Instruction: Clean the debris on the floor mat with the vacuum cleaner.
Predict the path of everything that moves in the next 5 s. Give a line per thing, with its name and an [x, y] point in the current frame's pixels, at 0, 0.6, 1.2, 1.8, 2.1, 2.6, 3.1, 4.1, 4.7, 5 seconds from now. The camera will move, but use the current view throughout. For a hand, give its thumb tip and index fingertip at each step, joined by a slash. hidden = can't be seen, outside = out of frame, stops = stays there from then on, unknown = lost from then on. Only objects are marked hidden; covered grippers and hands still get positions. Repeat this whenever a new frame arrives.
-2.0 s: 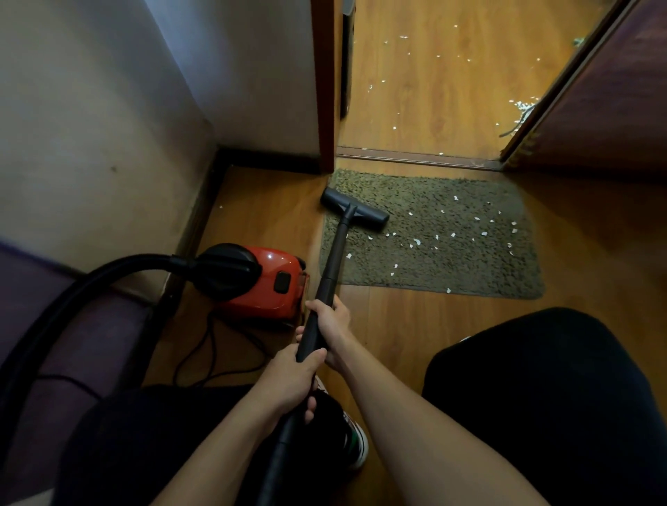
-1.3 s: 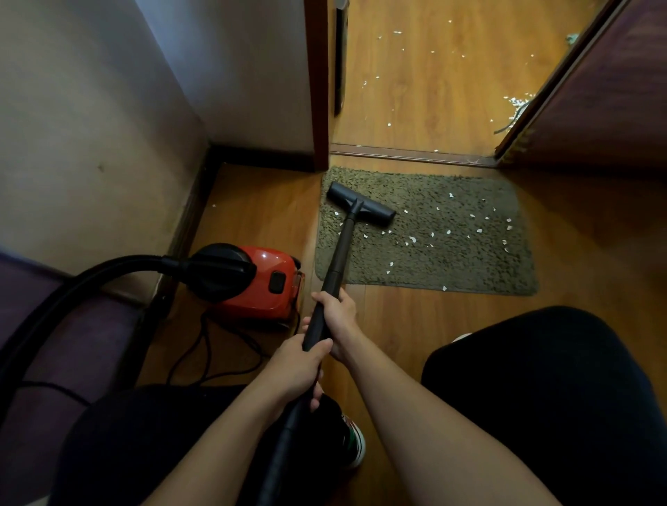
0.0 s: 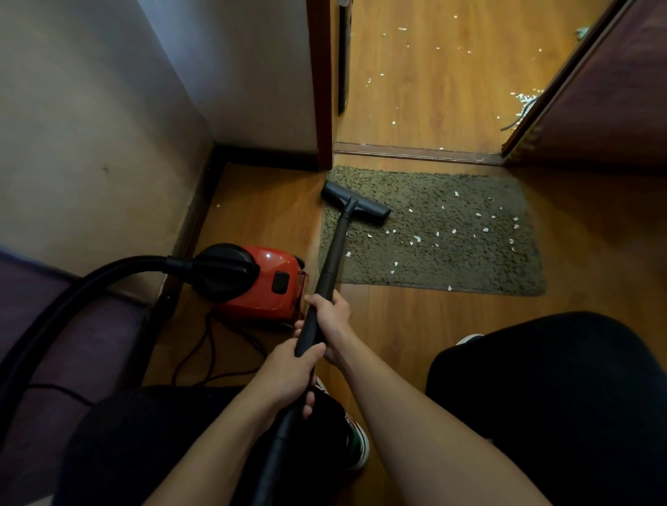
black vacuum wand with floor nozzle: [325, 288] [322, 304] [337, 268] [339, 274] [339, 258] [314, 296] [310, 309] [344, 272] [324, 296] [302, 322]
left hand: [323, 341]/[325, 348] [315, 364]/[318, 369] [336, 315]/[336, 328] [338, 326]/[339, 335] [339, 302]/[340, 312] [308, 356]/[310, 362] [303, 372]/[308, 380] [345, 325]/[345, 334] [318, 356]/[320, 364] [288, 392]/[292, 398]
right hand: [307, 301]/[311, 299] [304, 318]/[310, 315] [320, 281]/[326, 281] [322, 289]/[328, 290] [322, 271]/[328, 271] [295, 313]/[300, 312] [291, 324]/[297, 321] [327, 288]/[333, 289] [305, 311]/[309, 310] [280, 336]/[287, 333]

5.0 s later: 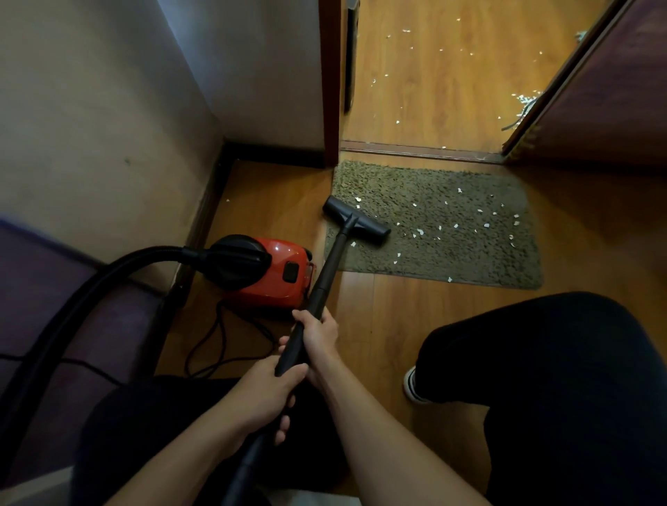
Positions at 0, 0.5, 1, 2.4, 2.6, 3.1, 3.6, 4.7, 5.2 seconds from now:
black vacuum wand with floor nozzle: [316, 303] [315, 317] [333, 286] [325, 285] [324, 286] [337, 271] [314, 316] [324, 322] [351, 289]
left hand: [305, 362]/[309, 368] [301, 381]/[303, 384] [329, 341]/[330, 348] [325, 339]/[326, 343] [324, 341]/[325, 346] [335, 321]/[335, 329] [300, 385]/[302, 389] [310, 390]/[309, 393] [347, 345]/[345, 352]
right hand: [294, 316]/[300, 314] [293, 331]/[300, 328] [312, 300]/[317, 301] [307, 301]/[311, 298] [307, 302]/[312, 300] [318, 287]/[323, 287] [288, 329]/[295, 327] [300, 335]/[309, 329] [333, 301]/[337, 302]

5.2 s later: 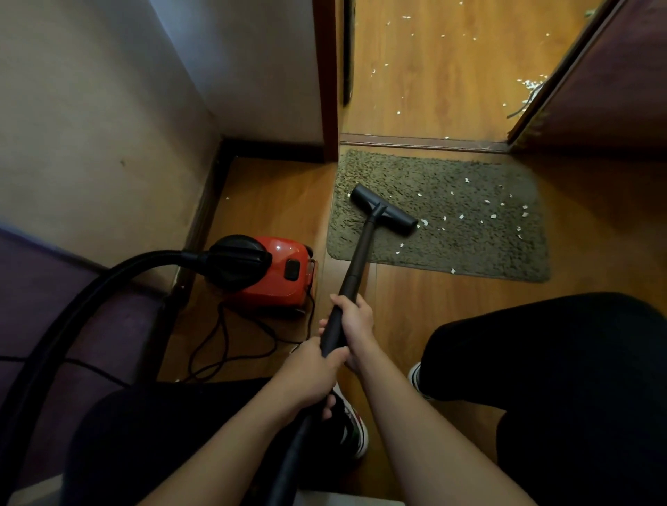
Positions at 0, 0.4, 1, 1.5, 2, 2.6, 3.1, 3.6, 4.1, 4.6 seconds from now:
black vacuum wand with floor nozzle: [349, 288] [376, 288] [359, 328] [356, 334] [399, 294] [383, 290] [347, 299] [356, 272] [362, 253] [339, 271]
left hand: [345, 346]/[343, 353] [370, 344]/[366, 348] [341, 398]/[341, 406] [337, 406]/[336, 412] [390, 349]/[386, 355] [376, 345]/[373, 352] [338, 358]/[337, 362] [354, 323]/[353, 330] [366, 297]/[364, 306] [342, 321]/[343, 325]
right hand: [331, 301]/[336, 301] [355, 298]/[360, 299] [332, 337]/[339, 338] [329, 343]/[336, 341] [374, 302]/[379, 303] [360, 300]/[365, 300] [326, 310]/[332, 306] [336, 285]/[340, 284] [343, 267]/[348, 267] [320, 285]/[324, 283]

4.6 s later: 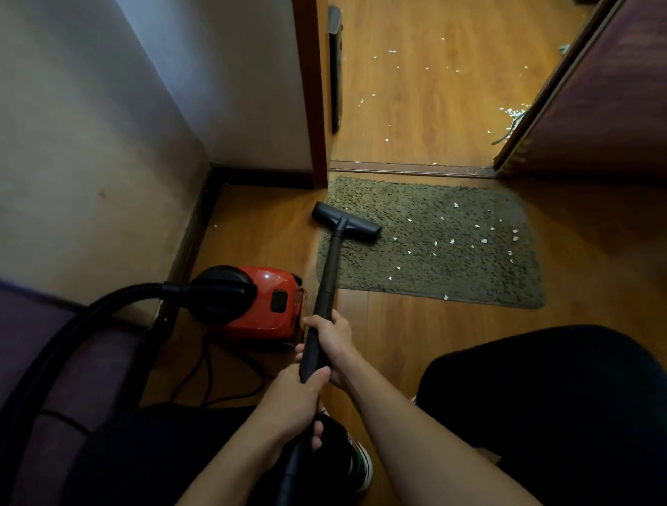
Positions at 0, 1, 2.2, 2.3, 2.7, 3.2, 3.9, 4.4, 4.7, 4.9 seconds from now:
black vacuum wand with floor nozzle: [324, 307] [347, 301] [386, 310] [377, 316] [335, 336] [345, 314] [320, 283] [329, 319] [323, 353] [323, 354]
left hand: [326, 364]/[327, 368] [345, 355]/[345, 366] [378, 368]/[373, 378] [367, 377]/[363, 386] [326, 405]/[327, 412] [338, 372]/[338, 378] [322, 332]/[321, 344] [321, 380]/[321, 388] [305, 430]/[306, 424] [307, 432]/[309, 433]
right hand: [305, 321]/[310, 318] [327, 314]/[333, 313] [364, 320]/[369, 320] [352, 327]/[359, 327] [312, 348]/[320, 344] [325, 325]/[330, 324] [305, 296]/[311, 295] [309, 332]/[315, 330] [300, 366]/[308, 362] [299, 367]/[306, 362]

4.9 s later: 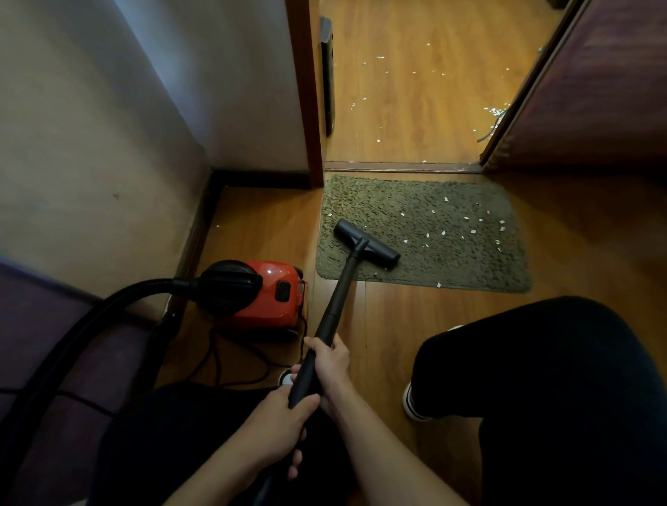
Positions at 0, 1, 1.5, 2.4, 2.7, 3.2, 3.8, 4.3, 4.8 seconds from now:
black vacuum wand with floor nozzle: [327, 328] [405, 250] [382, 262] [437, 222] [447, 225] [445, 262] [456, 280] [477, 275] [485, 290]
left hand: [316, 390]/[317, 393] [403, 287]/[402, 294] [378, 303]/[376, 313] [435, 250]/[431, 259] [443, 253]/[439, 262] [437, 297]/[431, 306] [446, 317]/[440, 325] [470, 311]/[463, 318] [477, 329]/[471, 336]
right hand: [306, 342]/[312, 338] [385, 260]/[388, 264] [362, 274]/[365, 274] [417, 233]/[421, 235] [425, 236]/[431, 238] [418, 272]/[423, 274] [429, 287]/[431, 289] [449, 281]/[451, 285] [454, 294]/[458, 297]

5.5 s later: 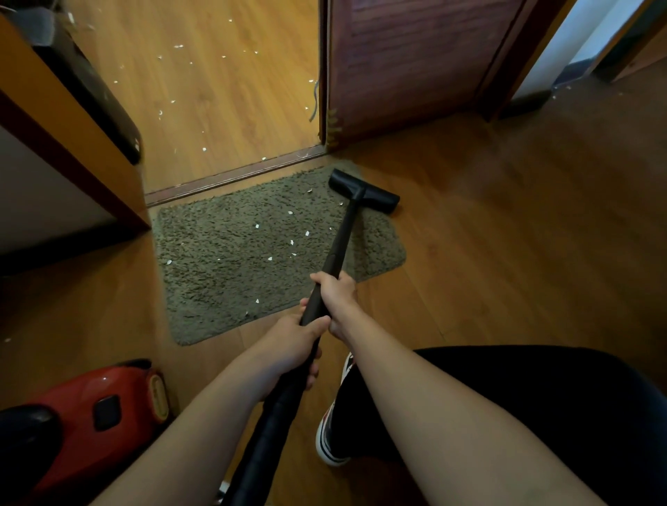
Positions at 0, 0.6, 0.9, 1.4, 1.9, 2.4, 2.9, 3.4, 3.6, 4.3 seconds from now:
black vacuum wand with floor nozzle: [332, 268] [295, 324] [291, 325] [303, 257] [308, 238] [276, 290] [230, 333] [279, 252] [290, 235] [272, 252]
left hand: [328, 317]/[330, 322] [287, 397]/[287, 406] [283, 402]/[284, 409] [300, 308]/[303, 318] [309, 282]/[310, 295] [270, 351]/[272, 361] [219, 413]/[225, 421] [272, 303]/[275, 314] [286, 277]/[285, 291] [263, 301]/[264, 311]
right hand: [315, 280]/[321, 279] [275, 338]/[283, 333] [274, 339]/[281, 333] [288, 275]/[294, 274] [293, 255]/[299, 254] [261, 308]/[269, 302] [215, 354]/[226, 344] [265, 270]/[271, 269] [275, 250]/[282, 249] [256, 270]/[263, 266]

